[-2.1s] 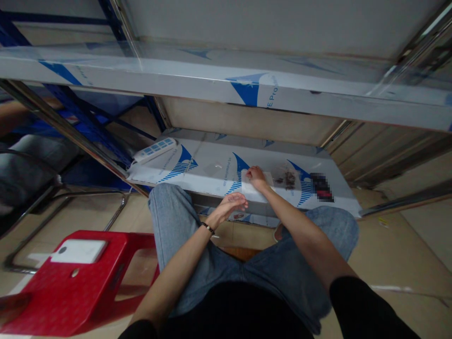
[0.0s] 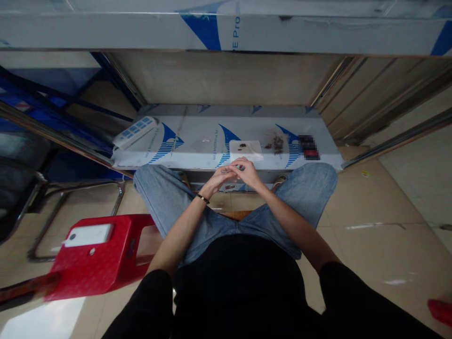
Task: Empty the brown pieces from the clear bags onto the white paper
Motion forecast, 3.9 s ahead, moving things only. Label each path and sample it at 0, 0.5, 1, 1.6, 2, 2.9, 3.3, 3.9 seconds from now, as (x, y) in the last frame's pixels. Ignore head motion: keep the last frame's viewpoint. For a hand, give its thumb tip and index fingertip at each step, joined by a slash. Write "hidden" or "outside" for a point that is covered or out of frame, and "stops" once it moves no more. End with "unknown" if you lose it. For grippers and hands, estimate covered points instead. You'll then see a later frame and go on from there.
left hand: (238, 173)/(238, 173) (240, 178)/(240, 177) (229, 167)/(233, 174) (226, 172)/(226, 176) (228, 174)/(228, 175) stops
right hand: (230, 167)/(229, 169) (233, 165)/(234, 169) (233, 167)/(235, 171) (232, 175)/(233, 177) (236, 174)/(238, 176) (231, 175)/(232, 179) stops

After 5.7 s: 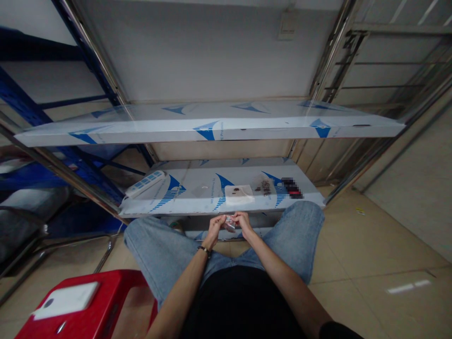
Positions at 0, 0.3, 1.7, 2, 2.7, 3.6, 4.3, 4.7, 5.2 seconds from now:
small clear plastic bag: (230, 224) (233, 224) (266, 185) (261, 184) stops
small clear plastic bag: (205, 188) (205, 188) (205, 188) (205, 188) (205, 192) (224, 209) (223, 213) (222, 213) (224, 217)
left hand: (226, 217)/(231, 221) (227, 217)/(232, 218) (217, 210)/(220, 208) (204, 194)/(204, 188) (202, 194)/(203, 194) (226, 213)/(222, 213) (227, 218)/(226, 220) (225, 219)/(227, 215) (225, 222)/(230, 219)
right hand: (231, 218)/(233, 220) (234, 215)/(235, 218) (271, 186)/(271, 182) (262, 193)/(262, 190) (258, 195)/(257, 193) (227, 211)/(226, 208) (226, 214)/(222, 215) (226, 215)/(219, 214) (227, 222)/(222, 224)

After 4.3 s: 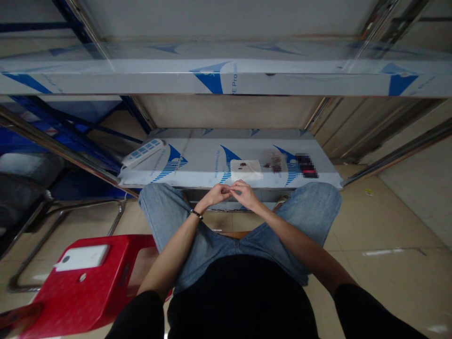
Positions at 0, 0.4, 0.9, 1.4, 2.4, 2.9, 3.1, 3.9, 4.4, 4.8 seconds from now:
small clear plastic bag: (230, 191) (228, 192) (230, 196) (230, 198) (220, 187) (221, 190) (221, 191) (232, 194) (231, 192) (228, 192)
small brown piece: (240, 168) (240, 168) (240, 168) (240, 168) (241, 168) (239, 167) (239, 164) (235, 185) hidden hidden
left hand: (232, 195)/(231, 196) (229, 195)/(232, 191) (229, 198)/(234, 195) (228, 198)/(233, 196) (224, 185)/(224, 186) unknown
right hand: (231, 190)/(227, 191) (231, 192)/(224, 190) (231, 198)/(226, 200) (233, 201)/(225, 203) (244, 173)/(239, 171) (241, 168)/(239, 169) (239, 165)/(237, 166) (234, 185)/(234, 187) (236, 182)/(232, 186) (248, 164)/(245, 163)

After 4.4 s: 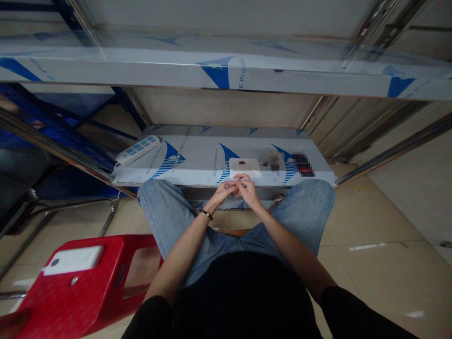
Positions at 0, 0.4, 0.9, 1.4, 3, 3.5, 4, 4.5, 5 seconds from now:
left hand: (241, 187)/(240, 190) (238, 183)/(236, 184) (236, 185)/(233, 184) (238, 186)/(233, 185) (234, 182)/(234, 184) (234, 182)/(232, 184) (233, 182)/(232, 184) (236, 185)/(234, 186) (236, 191)/(236, 189)
right hand: (236, 180)/(232, 184) (247, 163)/(244, 162) stops

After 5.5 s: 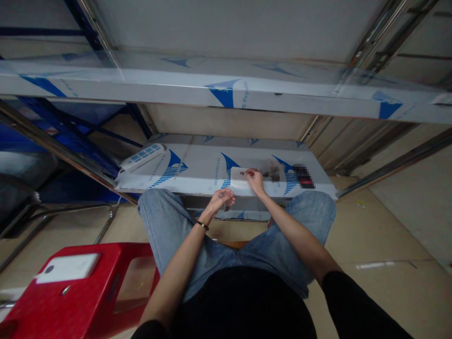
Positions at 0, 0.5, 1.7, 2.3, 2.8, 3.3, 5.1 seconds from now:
small brown piece: (242, 173) (243, 172) (237, 186) (233, 190) hidden hidden hidden
left hand: (235, 194)/(233, 196) (236, 194)/(234, 195) (241, 198)/(239, 199) (241, 199)/(240, 198) (237, 193)/(237, 196) (231, 190)/(231, 191) (242, 202)/(239, 203)
right hand: (247, 173)/(244, 173) (246, 172)/(245, 170) (238, 186)/(236, 186) (232, 191)/(231, 192) (241, 179)/(240, 180) (242, 174)/(241, 174) unknown

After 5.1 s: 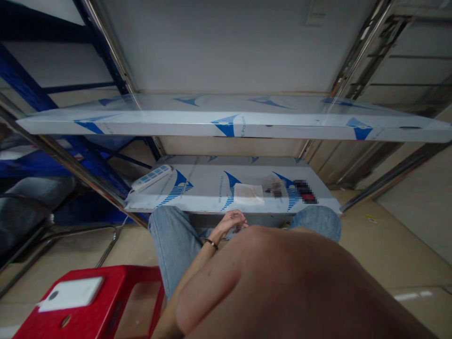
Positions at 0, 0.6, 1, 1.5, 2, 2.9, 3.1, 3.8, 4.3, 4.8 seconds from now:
small clear plastic bag: (238, 224) (238, 221) (240, 220) (241, 216) (243, 212) (238, 209) (240, 209) (241, 215) stops
left hand: (246, 219)/(244, 219) (240, 208)/(242, 211) (242, 210)/(243, 213) (245, 216)/(245, 215) (245, 213)/(245, 213) (235, 204)/(234, 208) (236, 203)/(236, 207) (240, 207)/(239, 209) stops

